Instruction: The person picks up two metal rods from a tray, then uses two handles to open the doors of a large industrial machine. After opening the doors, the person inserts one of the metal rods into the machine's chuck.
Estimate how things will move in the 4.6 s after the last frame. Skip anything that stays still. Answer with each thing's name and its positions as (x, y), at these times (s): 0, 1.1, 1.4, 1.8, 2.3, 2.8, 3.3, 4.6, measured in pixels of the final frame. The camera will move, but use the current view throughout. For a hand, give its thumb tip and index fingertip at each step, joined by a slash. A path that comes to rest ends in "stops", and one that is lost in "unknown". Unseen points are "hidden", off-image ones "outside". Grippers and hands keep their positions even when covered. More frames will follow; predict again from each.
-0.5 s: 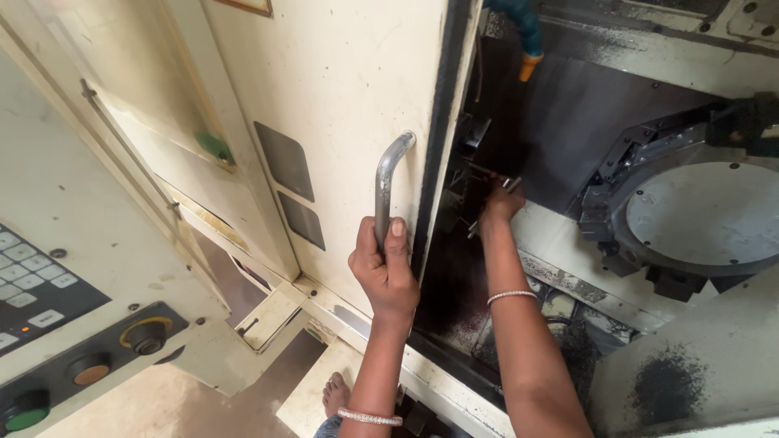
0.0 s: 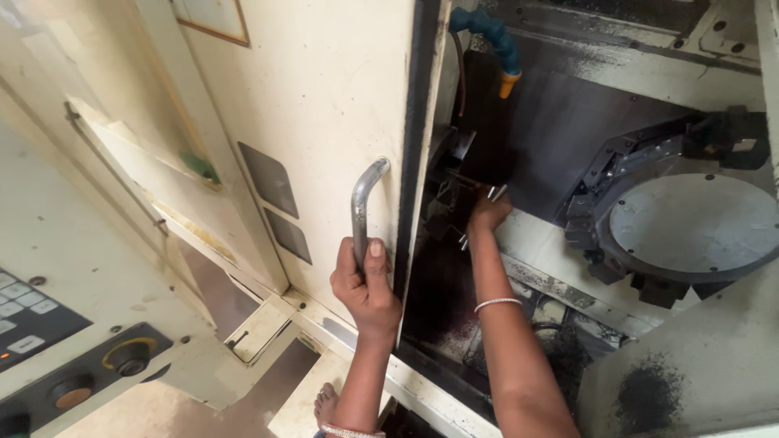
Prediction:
cream sliding door with metal handle: (323, 164) (316, 160) (317, 166) (373, 182) (415, 191) stops
short metal rod: (477, 215) (477, 346) outside outside outside outside (648, 421) (757, 306)
short metal rod: (486, 217) (485, 350) outside outside outside outside outside outside
left hand: (374, 239)/(382, 260) (384, 245)/(391, 263) (428, 264)/(431, 288) (526, 319)/(517, 348) (611, 408)/(563, 362) (671, 409)/(690, 415) (631, 385)/(640, 386) (752, 294)/(739, 290)
right hand: (483, 186)/(489, 183) (473, 309)/(477, 314) outside outside outside outside/(770, 367) outside outside

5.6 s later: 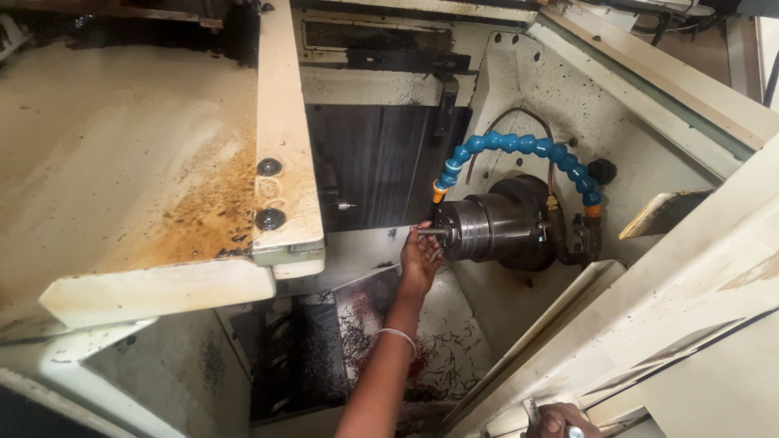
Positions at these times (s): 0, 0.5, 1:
cream sliding door with metal handle: (676, 298) (704, 290) (707, 277)
short metal rod: (575, 433) outside (551, 434)
right hand: (553, 406)/(543, 420) (556, 411)/(548, 414) (541, 402)/(537, 403)

